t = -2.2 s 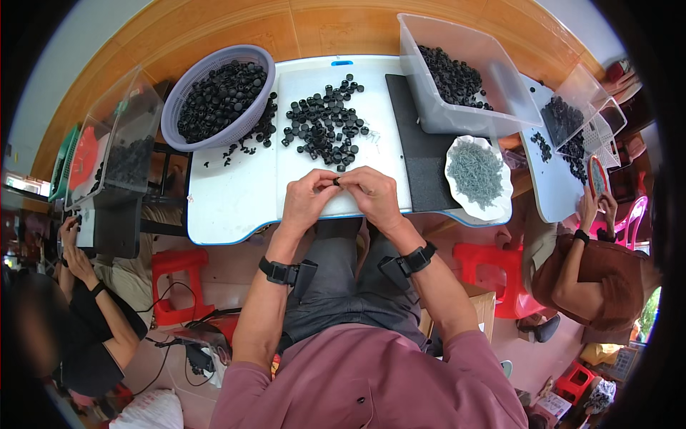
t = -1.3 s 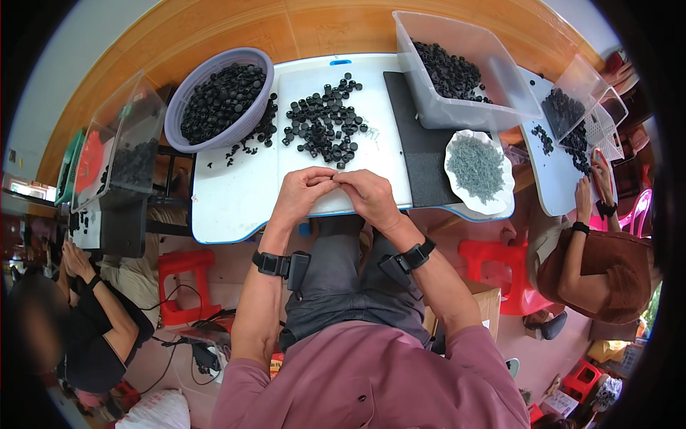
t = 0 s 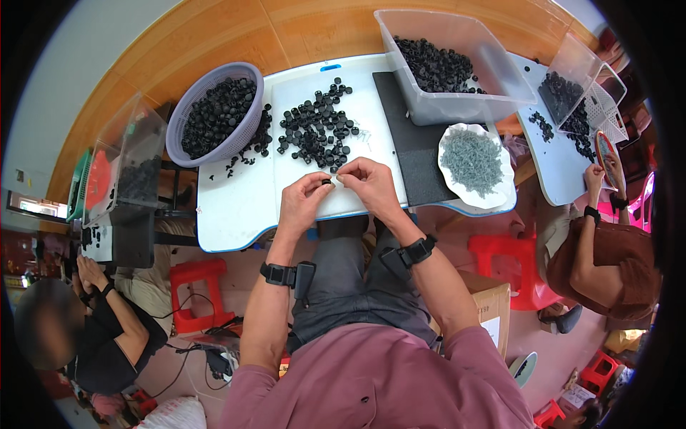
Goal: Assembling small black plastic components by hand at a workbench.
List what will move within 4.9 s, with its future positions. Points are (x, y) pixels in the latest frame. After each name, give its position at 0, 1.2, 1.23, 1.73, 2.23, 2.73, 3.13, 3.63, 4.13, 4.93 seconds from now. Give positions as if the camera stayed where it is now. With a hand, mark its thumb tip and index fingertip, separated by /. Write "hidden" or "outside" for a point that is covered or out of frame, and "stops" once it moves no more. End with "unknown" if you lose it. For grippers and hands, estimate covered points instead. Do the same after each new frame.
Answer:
left hand: (330, 187)/(329, 178) (223, 116)/(210, 104) (234, 118)/(224, 108) (343, 172)/(336, 166) (344, 177)/(341, 167) (344, 181)/(341, 169) (313, 165)/(314, 153) (331, 172)/(326, 162) (327, 170)/(324, 160) (331, 173)/(330, 166)
right hand: (340, 177)/(340, 175) (358, 159)/(360, 156) (363, 157)/(364, 153) (377, 151)/(378, 146) (378, 143)/(379, 142) (372, 154)/(370, 150) (368, 154)/(369, 150) (366, 155)/(366, 152) (366, 156)/(365, 152) (361, 160)/(361, 154)

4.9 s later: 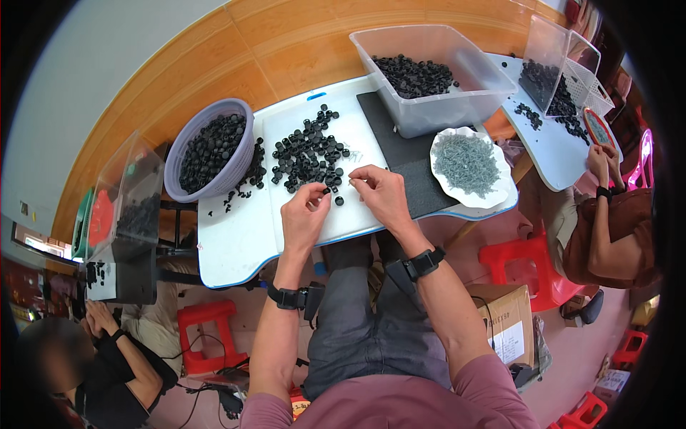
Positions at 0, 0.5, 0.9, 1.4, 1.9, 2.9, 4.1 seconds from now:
left hand: (325, 199)/(323, 192) (331, 201)/(327, 192) (333, 202)/(329, 192) (338, 206)/(334, 193) (329, 200)/(325, 189) (330, 199)/(329, 190) (324, 201)/(318, 191)
right hand: (353, 181)/(352, 176) (344, 191)/(342, 185) (343, 193)/(341, 189) (343, 198)/(339, 192) (340, 194)/(334, 188) (341, 190)/(335, 183) (341, 186)/(337, 179)

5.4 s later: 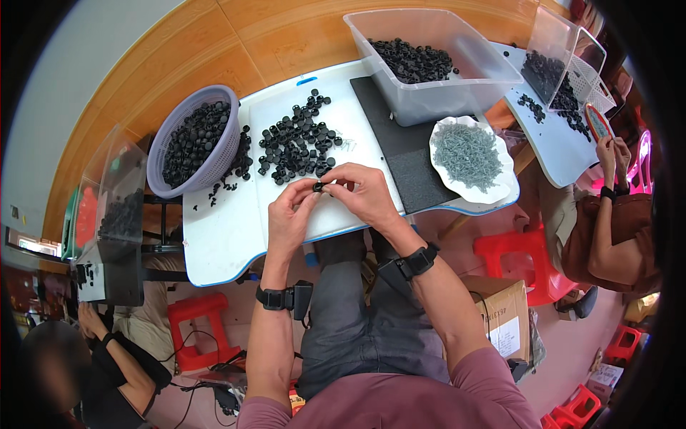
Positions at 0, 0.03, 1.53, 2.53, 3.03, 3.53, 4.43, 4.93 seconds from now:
left hand: (316, 195)/(314, 181) (316, 195)/(314, 181) (324, 196)/(318, 183) (322, 198)/(317, 190) (323, 197)/(319, 185) (321, 198)/(319, 186) (323, 196)/(321, 188) (249, 159)/(244, 154)
right hand: (328, 188)/(323, 180) (328, 188)/(323, 180) (332, 187)/(329, 180) (331, 192)/(327, 188) (331, 196)/(321, 188) (332, 188)/(327, 180) (342, 174)/(342, 170) (347, 178)/(348, 176)

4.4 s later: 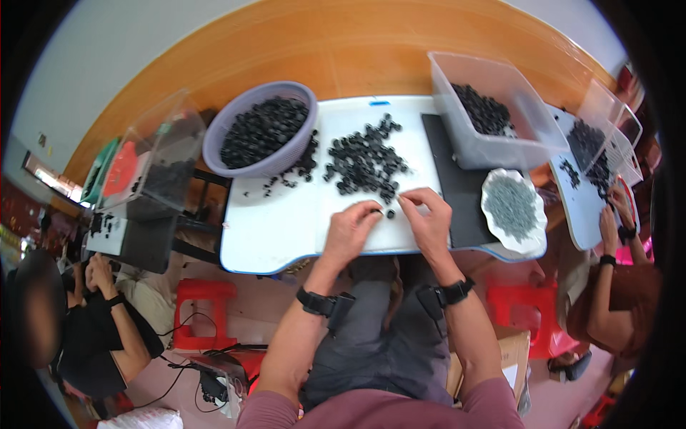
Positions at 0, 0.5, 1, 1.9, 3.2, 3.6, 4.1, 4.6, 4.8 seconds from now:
small black plastic cap: (390, 214) (390, 214) (380, 207) (363, 193) (390, 209) (388, 203) stops
left hand: (379, 216)/(377, 208) (321, 164)/(316, 157) (389, 214)/(381, 203) (369, 198)/(366, 185) (390, 215)/(388, 204) (391, 209)/(385, 201) stops
right hand: (403, 200)/(404, 196) (405, 205)/(406, 203) (418, 191)/(416, 185) (399, 194)/(399, 184) (418, 180)/(425, 172) (418, 179)/(421, 174) (397, 201)/(393, 196) (397, 203)/(396, 197) (392, 206)/(391, 199)

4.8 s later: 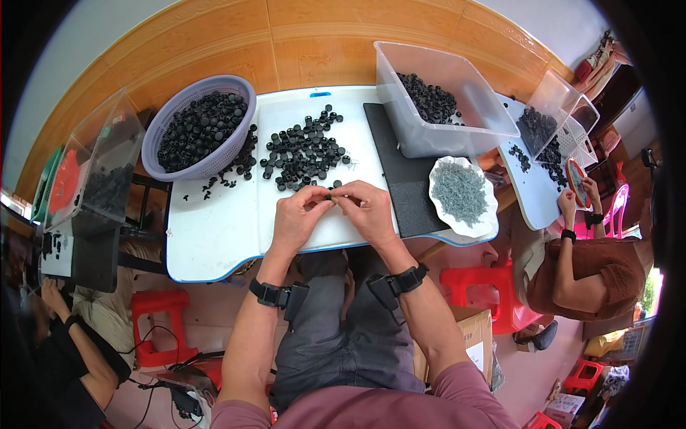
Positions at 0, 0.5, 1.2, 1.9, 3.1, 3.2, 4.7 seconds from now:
small black plastic cap: hidden hidden hidden (297, 178) (322, 198) stops
left hand: (330, 203)/(326, 192) (330, 200)/(326, 189) (330, 201)/(329, 191) (296, 184)/(294, 175) (322, 206)/(315, 193) (323, 206)/(316, 193) (325, 204)/(321, 190)
right hand: (336, 198)/(334, 191) (343, 195)/(339, 189) (338, 198)/(335, 187) (348, 185)/(346, 175) (333, 198)/(334, 190) stops

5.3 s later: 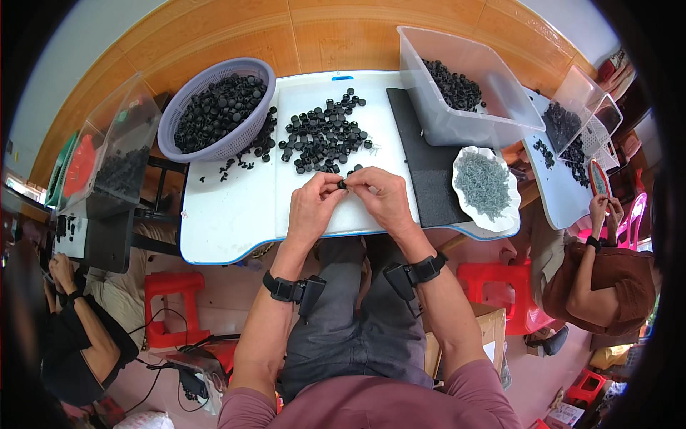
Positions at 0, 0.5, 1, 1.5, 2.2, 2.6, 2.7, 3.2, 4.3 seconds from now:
small black plastic cap: hidden hidden hidden hidden hidden hidden hidden (322, 173) (350, 188)
left hand: (342, 192)/(338, 180) (342, 191)/(340, 178) (342, 191)/(340, 182) (340, 190)/(338, 182) (252, 114)/(246, 95) (319, 175)/(319, 166) (321, 175)/(320, 165) (326, 179)/(326, 168) (355, 197)/(352, 186)
right hand: (352, 185)/(349, 181) (349, 188)/(346, 181) (352, 190)/(349, 170) (363, 174)/(363, 161) (375, 166)/(374, 158) (377, 170)/(373, 164) (377, 169)/(374, 164) (387, 164)/(388, 154) (381, 136)/(379, 134)

